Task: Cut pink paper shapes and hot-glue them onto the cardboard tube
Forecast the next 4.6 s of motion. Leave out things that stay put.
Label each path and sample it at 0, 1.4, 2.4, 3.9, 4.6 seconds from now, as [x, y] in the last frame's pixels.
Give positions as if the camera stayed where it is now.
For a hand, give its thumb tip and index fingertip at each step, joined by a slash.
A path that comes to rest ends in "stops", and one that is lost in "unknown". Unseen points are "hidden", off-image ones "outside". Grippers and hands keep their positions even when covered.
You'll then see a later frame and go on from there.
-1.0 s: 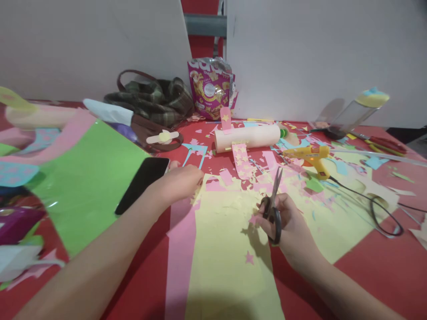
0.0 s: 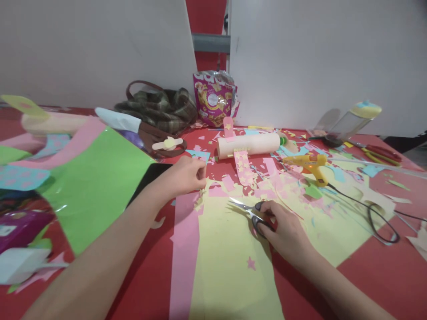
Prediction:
yellow hot glue gun: [310, 164] [344, 142] [269, 117] hidden [303, 104]
small yellow paper star: hidden [213, 154] hidden hidden [215, 130]
left hand: [201, 180]/[200, 183] [208, 159]/[213, 162] [225, 126]/[226, 124] [225, 131]/[228, 132] [212, 131]/[215, 132]
right hand: [262, 223]/[262, 216] [331, 154]/[325, 153] [269, 132]/[265, 129] unknown

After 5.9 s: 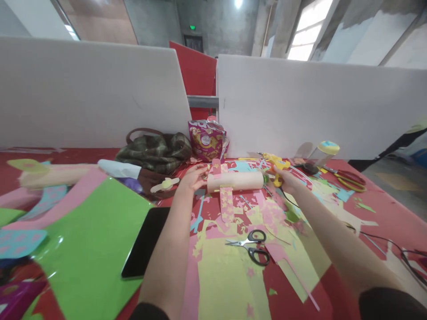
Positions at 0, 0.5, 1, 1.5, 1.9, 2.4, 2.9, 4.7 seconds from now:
yellow hot glue gun: [278, 164] [286, 210] [289, 182] [260, 156] [244, 160] [242, 160] [239, 164] [245, 159]
cardboard tube with pink paper wings: [236, 181] [236, 202] stops
small yellow paper star: hidden [211, 165] [209, 170] [219, 176] [227, 180] [227, 180] hidden hidden
left hand: [205, 163]/[208, 163] [208, 163]/[210, 162] [209, 173]/[204, 171] [221, 180]/[213, 172] [226, 180]/[215, 171] [226, 181]/[217, 173] [217, 183]/[209, 175] [215, 184]/[220, 181]
right hand: [272, 168]/[268, 167] [282, 212]/[278, 213] [284, 187]/[284, 191] [245, 172]/[254, 171] [232, 178]/[237, 174] [231, 179]/[236, 174] [229, 181]/[236, 176] [238, 170]/[239, 169]

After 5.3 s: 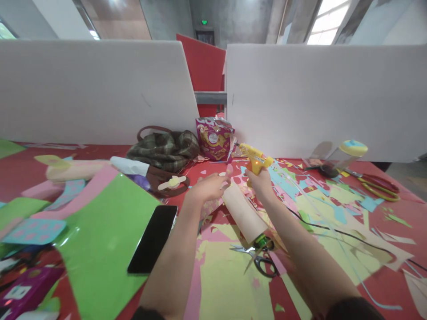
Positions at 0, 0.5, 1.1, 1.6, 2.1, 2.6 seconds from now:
yellow hot glue gun: [256, 158] [261, 154] [264, 168] [250, 174] [253, 174] [268, 168]
left hand: [220, 190]/[230, 184] [212, 188]/[223, 178] unknown
right hand: [247, 170]/[249, 169] [254, 171]/[253, 167] [267, 185]/[266, 181] [252, 194]/[249, 191] [254, 194]/[250, 189] [267, 188]/[267, 184]

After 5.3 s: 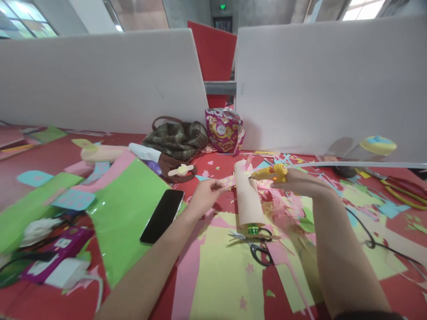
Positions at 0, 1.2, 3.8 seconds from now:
yellow hot glue gun: hidden [284, 173] [273, 175]
left hand: [229, 189]/[226, 192] [242, 177]/[241, 176] [203, 218]/[204, 225]

